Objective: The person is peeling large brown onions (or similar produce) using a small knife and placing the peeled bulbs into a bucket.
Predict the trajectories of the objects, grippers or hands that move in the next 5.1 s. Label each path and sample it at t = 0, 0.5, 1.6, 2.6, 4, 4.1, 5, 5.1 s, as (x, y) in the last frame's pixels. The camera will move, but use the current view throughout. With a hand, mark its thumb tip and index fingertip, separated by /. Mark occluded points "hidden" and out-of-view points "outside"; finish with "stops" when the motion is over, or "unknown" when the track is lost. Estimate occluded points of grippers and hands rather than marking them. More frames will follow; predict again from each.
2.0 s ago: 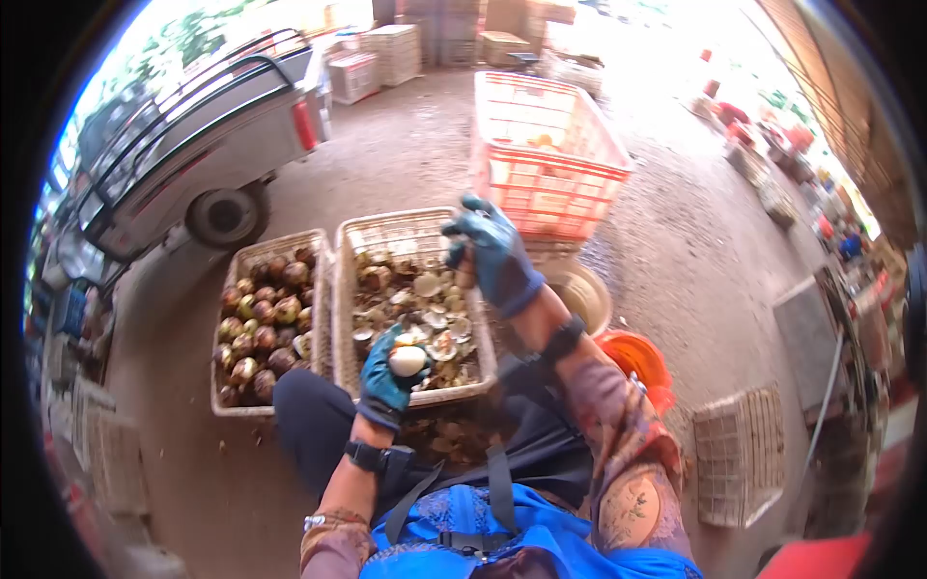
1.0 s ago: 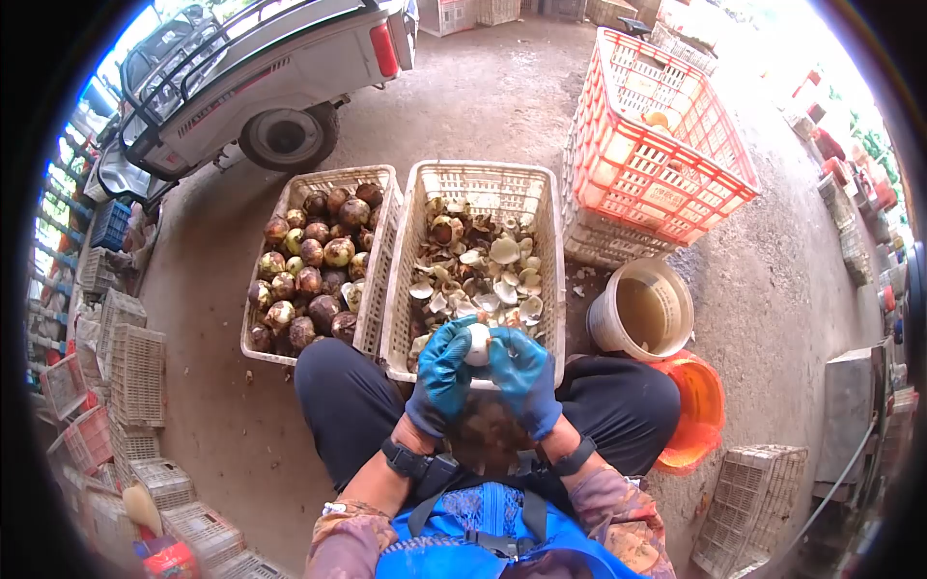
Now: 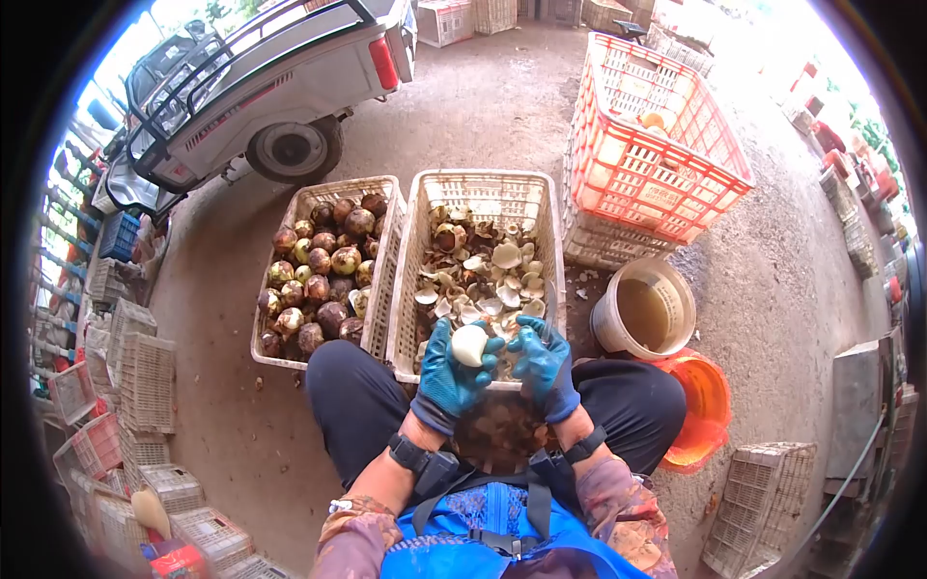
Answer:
peeled white bulb: (469, 345) (538, 184) hidden hidden hidden hidden hidden hidden
round brown-skinned bulb: hidden hidden hidden (351, 318) (424, 340) (426, 340) (475, 331) (477, 330)
small curved knife: (517, 327) (561, 333) (498, 362) (399, 341) (438, 342) (439, 342) (501, 306) (501, 304)
left hand: (434, 321)/(482, 321) (512, 149)/(553, 165) (304, 342)/(284, 333) (317, 302)/(347, 299) (401, 309)/(428, 316) (401, 309)/(429, 317) (425, 316)/(455, 320) (430, 318)/(457, 320)
right hand: (524, 330)/(519, 320) (544, 330)/(533, 330) (484, 353)/(491, 338) (418, 362)/(409, 332) (453, 369)/(451, 366) (453, 367)/(449, 364) (507, 326)/(481, 331) (507, 325)/(479, 327)

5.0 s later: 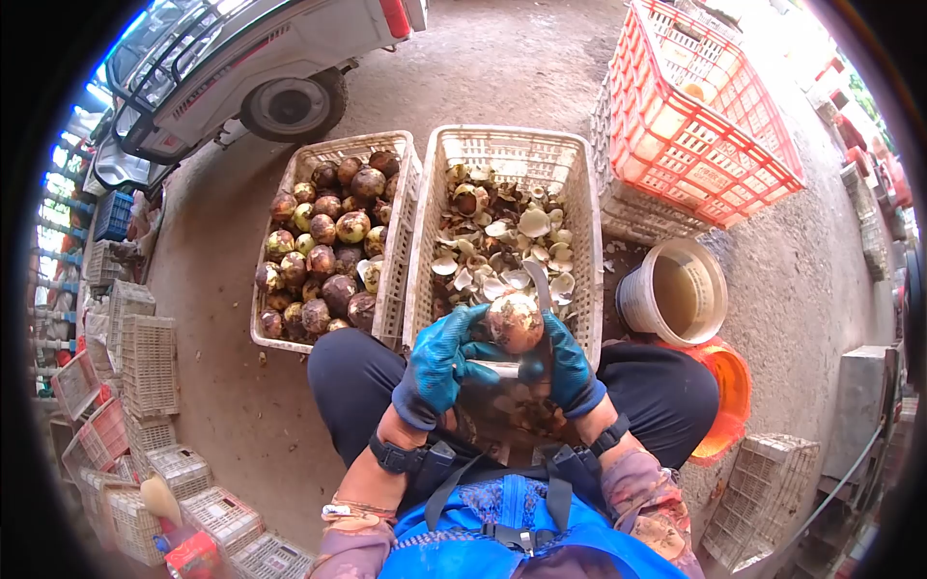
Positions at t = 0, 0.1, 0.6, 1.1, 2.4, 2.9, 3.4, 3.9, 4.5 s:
round brown-skinned bulb: (513, 323) (515, 323) (466, 322) (463, 323) (477, 326) (486, 337) (494, 323) (508, 341) (520, 330)
small curved knife: (540, 291) (541, 290) (520, 324) (497, 346) (499, 342) (512, 346) (543, 297) (560, 285) (547, 295)
left hand: (458, 310)/(491, 311) (466, 314)/(493, 311) (439, 296)/(473, 295) (432, 294)/(468, 301) (455, 300)/(475, 306) (470, 305)/(481, 310) (473, 296)/(503, 303) (490, 315)/(506, 311) (528, 346)/(519, 283)
right hand: (546, 316)/(516, 318) (548, 314)/(514, 315) (512, 346)/(520, 310) (508, 370)/(507, 343) (514, 372)/(519, 364) (524, 366)/(529, 356) (538, 328)/(536, 329) (548, 307)/(546, 313) (540, 327)/(525, 316)

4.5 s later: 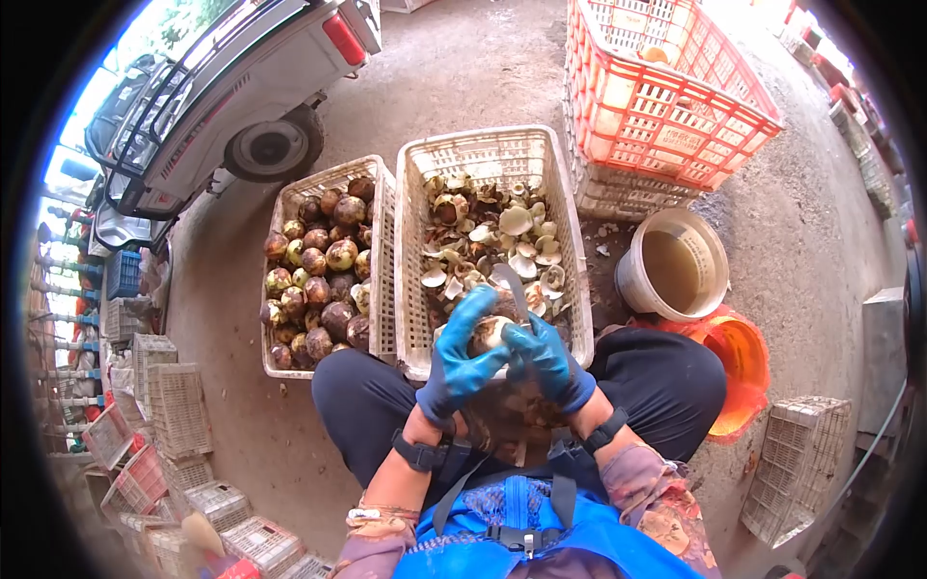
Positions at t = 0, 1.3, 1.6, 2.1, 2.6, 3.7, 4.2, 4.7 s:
round brown-skinned bulb: (492, 333) (461, 328) (464, 331) (473, 333) (476, 329) (447, 322) (452, 333) (455, 327)
small curved knife: (516, 294) (486, 344) (483, 345) (486, 340) (528, 307) (484, 341) (480, 345) (507, 308)
left hand: (502, 348)/(481, 287) (431, 310)/(461, 309) (435, 313)/(461, 315) (444, 311)/(463, 319) (453, 314)/(468, 310) (417, 309)/(432, 293) (445, 321)/(442, 304) (428, 306)/(437, 300)
right hand: (510, 327)/(500, 318) (495, 360)/(499, 347) (494, 366)/(499, 351) (500, 361)/(504, 338) (504, 339)/(503, 328) (498, 362)/(498, 335) (509, 359)/(509, 342) (499, 339)/(504, 340)

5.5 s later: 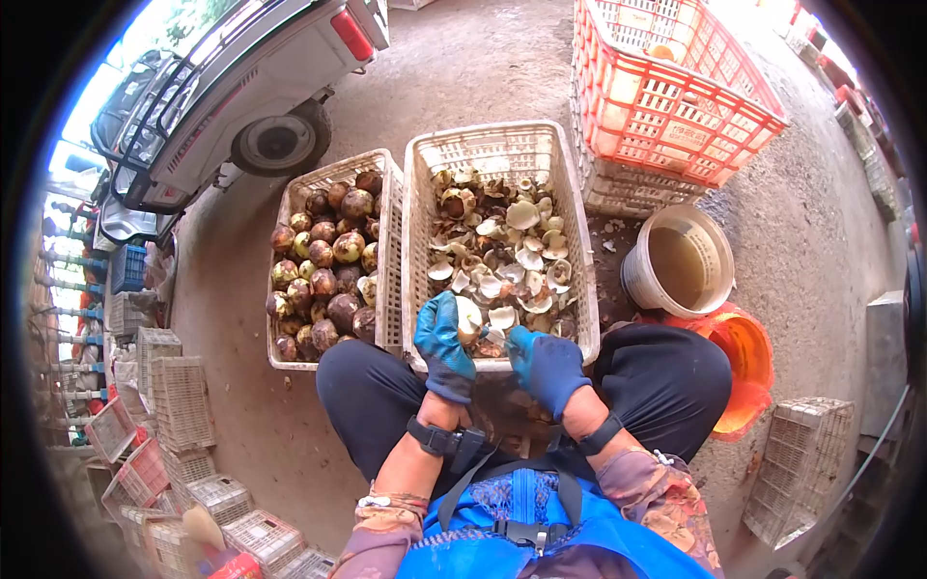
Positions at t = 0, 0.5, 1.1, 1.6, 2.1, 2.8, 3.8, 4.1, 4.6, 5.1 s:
round brown-skinned bulb: (465, 320) (465, 318) (482, 321) (502, 315) (471, 321) (473, 322) (459, 311) (464, 312) (477, 317) (485, 323)
small curved knife: (494, 340) (495, 329) (527, 288) (537, 283) (490, 327) (493, 324) (498, 330) (509, 323) (509, 303) (521, 295)
left hand: (444, 302)/(453, 293) (446, 297)/(451, 294) (473, 306)/(469, 287) (481, 314)/(494, 292) (457, 309)/(462, 295) (450, 298)/(474, 304) (450, 316)/(453, 286) (455, 316)/(458, 291) (461, 319)/(468, 285) (485, 322)/(469, 278)
right hand: (514, 350)/(517, 344) (522, 339)/(523, 322) (517, 312)/(507, 319) (523, 313)/(509, 286) (504, 348)/(509, 347) (510, 346)/(507, 344) (518, 342)/(527, 331) (525, 332)/(534, 323) (518, 332)/(519, 306) (510, 327)/(497, 308)

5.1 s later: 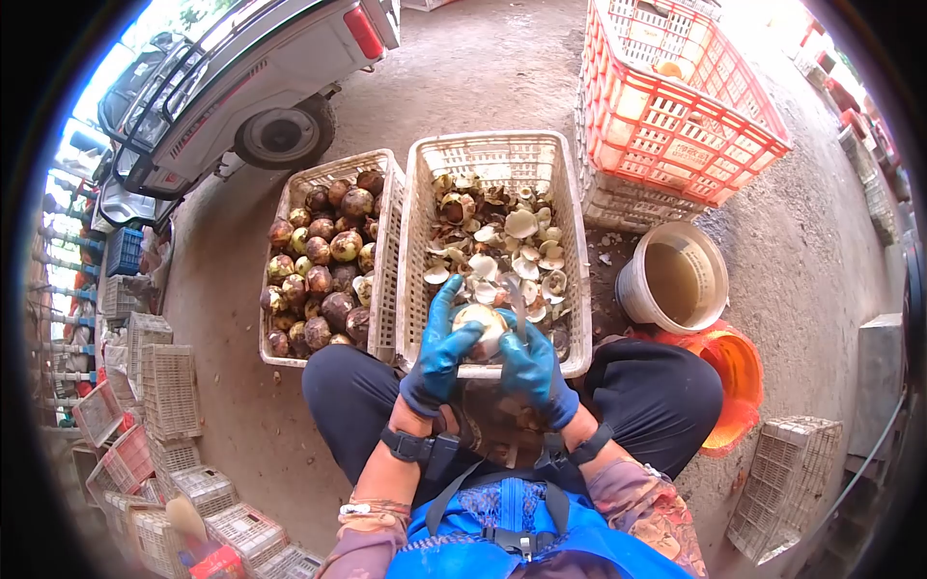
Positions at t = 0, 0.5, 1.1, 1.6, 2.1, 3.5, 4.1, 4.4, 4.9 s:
round brown-skinned bulb: (479, 330) (483, 331) (453, 318) (457, 323) (468, 322) (488, 350) (481, 337) (486, 343) (473, 325)
small curved knife: (517, 304) (506, 309) (483, 329) (479, 330) (531, 291) (491, 317) (537, 292) (504, 306) (528, 300)
left hand: (481, 329)/(466, 284) (495, 338)/(486, 289) (436, 309)/(447, 301) (439, 310)/(450, 302) (456, 312)/(465, 300) (490, 342)/(479, 302) (475, 337)/(481, 306) (479, 337)/(489, 318) (448, 318)/(475, 308)
right hand: (504, 336)/(492, 316) (487, 352)/(483, 323) (505, 358)/(494, 316) (510, 354)/(486, 318) (509, 331)/(511, 300) (499, 346)/(492, 325) (522, 324)/(509, 313) (504, 337)/(494, 327) (510, 322)/(500, 311)

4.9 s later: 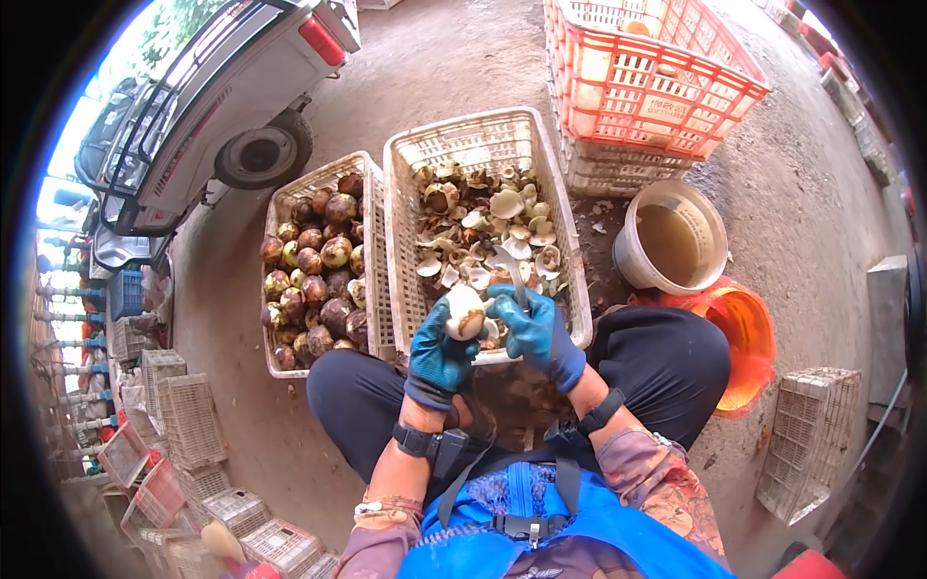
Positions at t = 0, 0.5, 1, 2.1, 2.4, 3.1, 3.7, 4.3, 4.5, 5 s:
round brown-skinned bulb: (463, 313) (480, 317) (479, 334) (473, 320) (484, 322) (488, 322) (470, 314) (460, 328) stops
small curved knife: (516, 279) (516, 288) (488, 310) (492, 295) (482, 302) (516, 282) (499, 290) (490, 322) (473, 335) (483, 328)
left hand: (437, 308)/(464, 296) (462, 307)/(468, 293) (476, 331)/(483, 309) (491, 332)/(477, 294) (496, 340)/(479, 300) (491, 330)/(478, 291) (460, 317)/(462, 295) (434, 307)/(461, 305) (433, 308)/(457, 303) (438, 307)/(453, 303)
right hand: (500, 305)/(489, 295) (497, 311)/(489, 295) (503, 335)/(483, 304) (491, 324)/(484, 304) (494, 334)/(491, 311) (517, 300)/(518, 299) (491, 321)/(483, 301) (505, 336)/(497, 318) (499, 344)/(492, 320) (507, 333)/(505, 316)

